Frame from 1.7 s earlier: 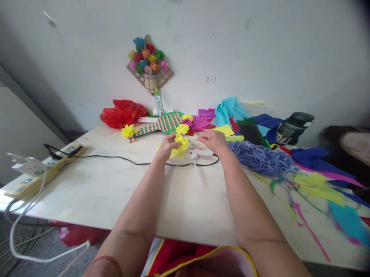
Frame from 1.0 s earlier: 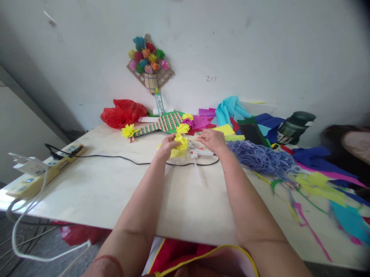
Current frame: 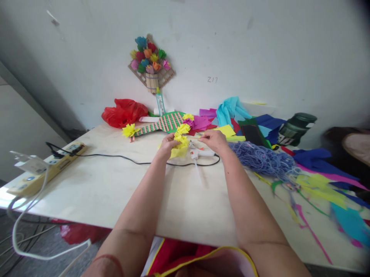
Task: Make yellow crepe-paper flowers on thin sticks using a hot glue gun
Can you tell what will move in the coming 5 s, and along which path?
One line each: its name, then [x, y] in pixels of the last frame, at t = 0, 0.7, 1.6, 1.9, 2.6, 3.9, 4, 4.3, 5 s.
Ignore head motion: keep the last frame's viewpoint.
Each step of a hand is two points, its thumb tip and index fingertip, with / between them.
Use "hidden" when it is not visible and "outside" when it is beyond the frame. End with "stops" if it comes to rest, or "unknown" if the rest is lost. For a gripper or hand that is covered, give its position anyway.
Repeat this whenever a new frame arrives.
thin wooden stick: [194, 138] [194, 139] [195, 133] [194, 135] [193, 138] [194, 132] [194, 131] [201, 124] [195, 131]
right hand: [199, 139]/[200, 140] [198, 140]/[199, 140] [193, 139]/[193, 139] [192, 140]/[191, 141] [192, 141]/[194, 144] [197, 133]/[197, 140] [197, 132]/[198, 139] [205, 127]/[205, 135] [197, 134]/[196, 137]

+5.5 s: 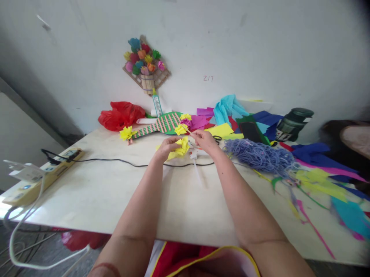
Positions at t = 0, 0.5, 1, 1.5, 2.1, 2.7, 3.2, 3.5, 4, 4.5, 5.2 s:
thin wooden stick: [191, 133] [190, 136] [187, 136] [185, 136] [183, 135] [181, 135] stops
left hand: [181, 146]/[184, 140] [183, 147]/[185, 140] [181, 144]/[185, 139] [173, 135]/[179, 136] [180, 137]/[178, 135] [174, 132]/[177, 136] [176, 133]/[176, 133] [176, 133]/[175, 133] [176, 134]/[175, 133] [171, 133]/[175, 134] [171, 132]/[172, 134]

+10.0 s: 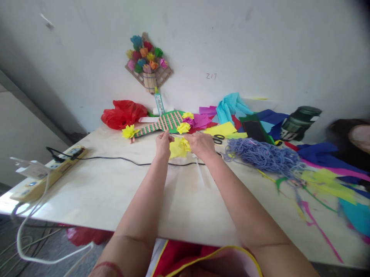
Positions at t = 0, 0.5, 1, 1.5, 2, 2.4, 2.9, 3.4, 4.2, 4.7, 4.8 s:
left hand: [169, 127]/[168, 137] [164, 131]/[164, 135] [177, 135]/[176, 134] [180, 139]/[176, 140] [169, 127]/[168, 132] [165, 133]/[166, 139] [181, 136]/[183, 137] [184, 140]/[185, 141] [185, 140]/[186, 141] [185, 139]/[183, 142] [186, 139]/[182, 143]

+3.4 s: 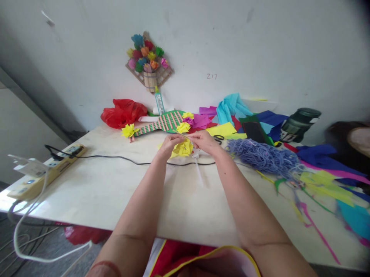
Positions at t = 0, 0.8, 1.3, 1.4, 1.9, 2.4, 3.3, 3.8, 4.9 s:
right hand: [189, 139]/[183, 138] [189, 139]/[184, 138] [189, 140]/[181, 139] [189, 140]/[182, 139] [188, 140]/[183, 139] [188, 137]/[184, 138] [191, 136]/[186, 131] [187, 140]/[182, 138] [187, 139]/[182, 137]

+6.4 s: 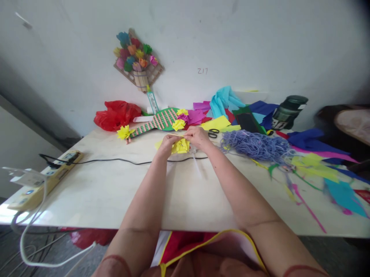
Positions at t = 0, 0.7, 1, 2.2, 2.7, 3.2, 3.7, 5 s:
ruffled yellow crepe-paper strip: [181, 145] [182, 146] [182, 146] [182, 146] [182, 145] [180, 144] [173, 138] [172, 138]
thin wooden stick: [180, 136] [181, 136] [182, 135] [182, 136] [183, 135] [183, 134] [190, 123] [190, 123]
left hand: [182, 139]/[183, 140] [184, 135]/[184, 139] [185, 135]/[184, 140] [184, 135]/[183, 140] [185, 135]/[184, 140] [181, 135]/[179, 137] [168, 129]/[168, 131] [167, 129]/[167, 130]
right hand: [185, 136]/[182, 137] [185, 138]/[184, 138] [187, 138]/[184, 138] [186, 138]/[184, 140] [187, 137]/[184, 137] [185, 135]/[183, 135] [184, 139]/[183, 136] [234, 120]/[232, 123]

